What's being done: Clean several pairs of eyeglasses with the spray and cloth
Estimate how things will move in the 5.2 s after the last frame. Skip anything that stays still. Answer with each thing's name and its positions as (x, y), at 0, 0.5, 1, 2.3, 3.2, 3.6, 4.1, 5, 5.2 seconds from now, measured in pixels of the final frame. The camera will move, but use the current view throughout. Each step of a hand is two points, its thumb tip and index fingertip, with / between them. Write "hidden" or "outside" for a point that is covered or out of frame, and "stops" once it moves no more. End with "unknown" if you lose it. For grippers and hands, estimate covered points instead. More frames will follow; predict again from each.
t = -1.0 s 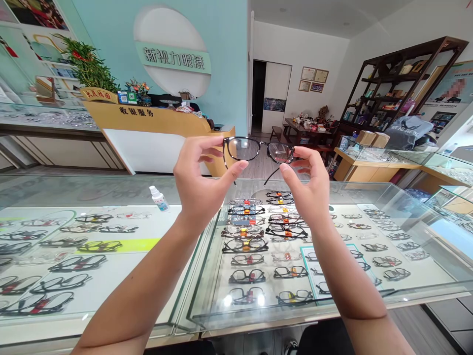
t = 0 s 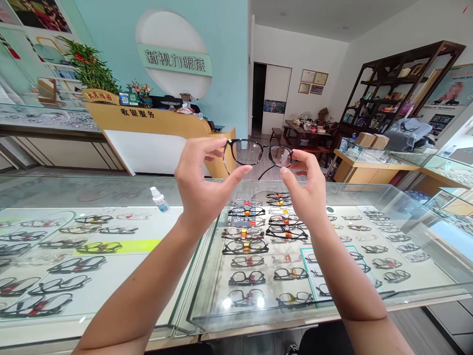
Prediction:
right hand: (282, 169)/(290, 154) (283, 168)/(293, 155) (282, 167)/(295, 153) (284, 167)/(300, 148) (285, 168)/(295, 152) (283, 169)/(293, 153) (284, 168)/(297, 151) (286, 167)/(295, 151) (284, 167)/(293, 152)

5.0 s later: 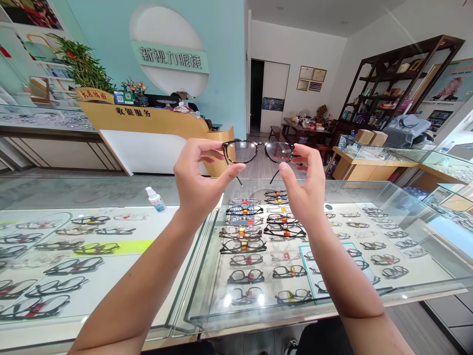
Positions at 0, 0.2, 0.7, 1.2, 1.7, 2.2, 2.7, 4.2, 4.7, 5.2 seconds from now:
black round-framed eyeglasses: (260, 152) (259, 152) (259, 151) (254, 147) (251, 149) (255, 151) (258, 152) (257, 158) stops
left hand: (247, 167)/(223, 147) (249, 169)/(223, 148) (249, 168)/(222, 147) (242, 161)/(219, 136) (249, 170)/(211, 137) (251, 172)/(216, 141) (251, 172)/(214, 140) (251, 175)/(216, 146) (248, 175)/(218, 143) (250, 177)/(221, 146)
right hand: (282, 165)/(291, 148) (279, 165)/(289, 149) (278, 166)/(288, 149) (276, 169)/(290, 142) (277, 166)/(286, 145) (279, 165)/(288, 147) (288, 164)/(296, 149) (293, 156)/(291, 151) (290, 164)/(292, 157) (289, 164)/(292, 159)

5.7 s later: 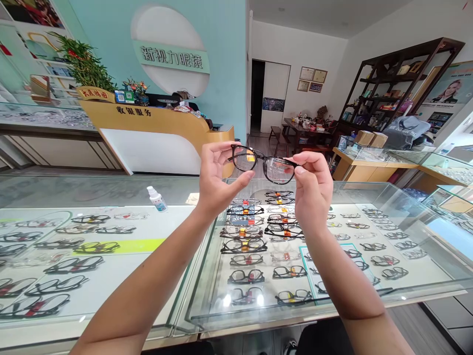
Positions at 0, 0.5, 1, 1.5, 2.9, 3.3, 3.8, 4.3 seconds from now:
black round-framed eyeglasses: (262, 164) (259, 165) (265, 172) (263, 172) (253, 166) (253, 179) (249, 194) hidden
left hand: (255, 178)/(232, 147) (256, 174)/(233, 144) (257, 180)/(244, 147) (262, 182)/(242, 147) (252, 170)/(250, 171) (246, 182)/(247, 183) (245, 192)/(245, 196) (263, 194)/(257, 201)
right hand: (295, 168)/(295, 161) (281, 170)/(277, 161) (273, 173)/(267, 177) (270, 173)/(265, 178) (258, 186)/(258, 188) (305, 186)/(312, 193) (311, 192)/(318, 199) (312, 192)/(318, 199)

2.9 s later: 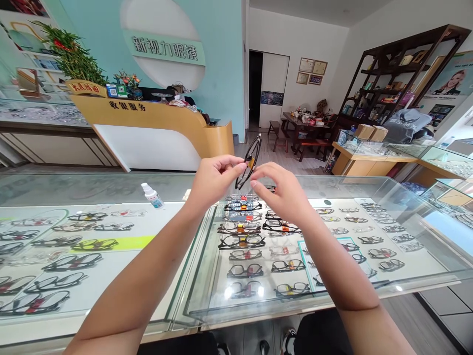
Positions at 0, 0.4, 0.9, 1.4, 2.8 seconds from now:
black round-framed eyeglasses: (249, 162) (251, 175) (247, 190) hidden (247, 194)
left hand: (247, 165)/(245, 167) (243, 178)/(244, 179) (242, 188)/(242, 192) (260, 190)/(253, 197) (152, 336)/(143, 345)
right hand: (253, 182)/(253, 184) (303, 181)/(309, 188) (309, 187)/(315, 195) (310, 187)/(316, 195) (307, 192)/(310, 198)

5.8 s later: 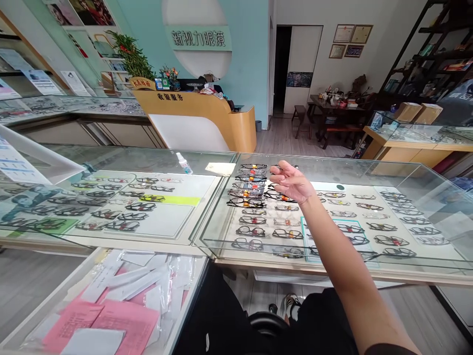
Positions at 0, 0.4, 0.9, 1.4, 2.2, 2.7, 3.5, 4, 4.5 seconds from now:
bunch of black eyeglasses with red and orange tags: (282, 196) (282, 196) (282, 196) (282, 196) (282, 196) (287, 193) (289, 195) (290, 196) (202, 289)
right hand: (283, 186)/(291, 172) (290, 182)/(299, 169) (286, 178)/(288, 174) (288, 174)/(290, 172) (293, 173)/(295, 169) (305, 162)/(308, 161) (318, 158)/(319, 159) (323, 159)/(323, 160) (317, 162)/(317, 163)

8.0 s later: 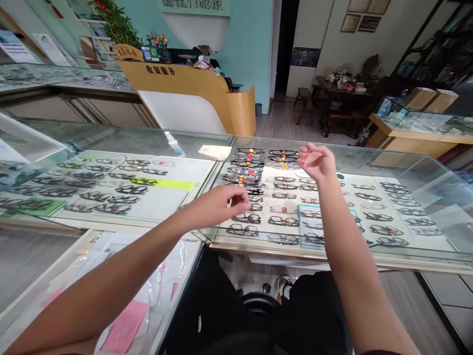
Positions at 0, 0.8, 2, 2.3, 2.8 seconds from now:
left hand: (250, 207)/(242, 212) (297, 160)/(295, 161) (295, 158)/(296, 160) (295, 158)/(296, 160) (290, 157)/(291, 158)
right hand: (309, 151)/(310, 148) (298, 164)/(302, 151) (298, 162)/(304, 151) (298, 162)/(304, 151) (303, 160)/(311, 151)

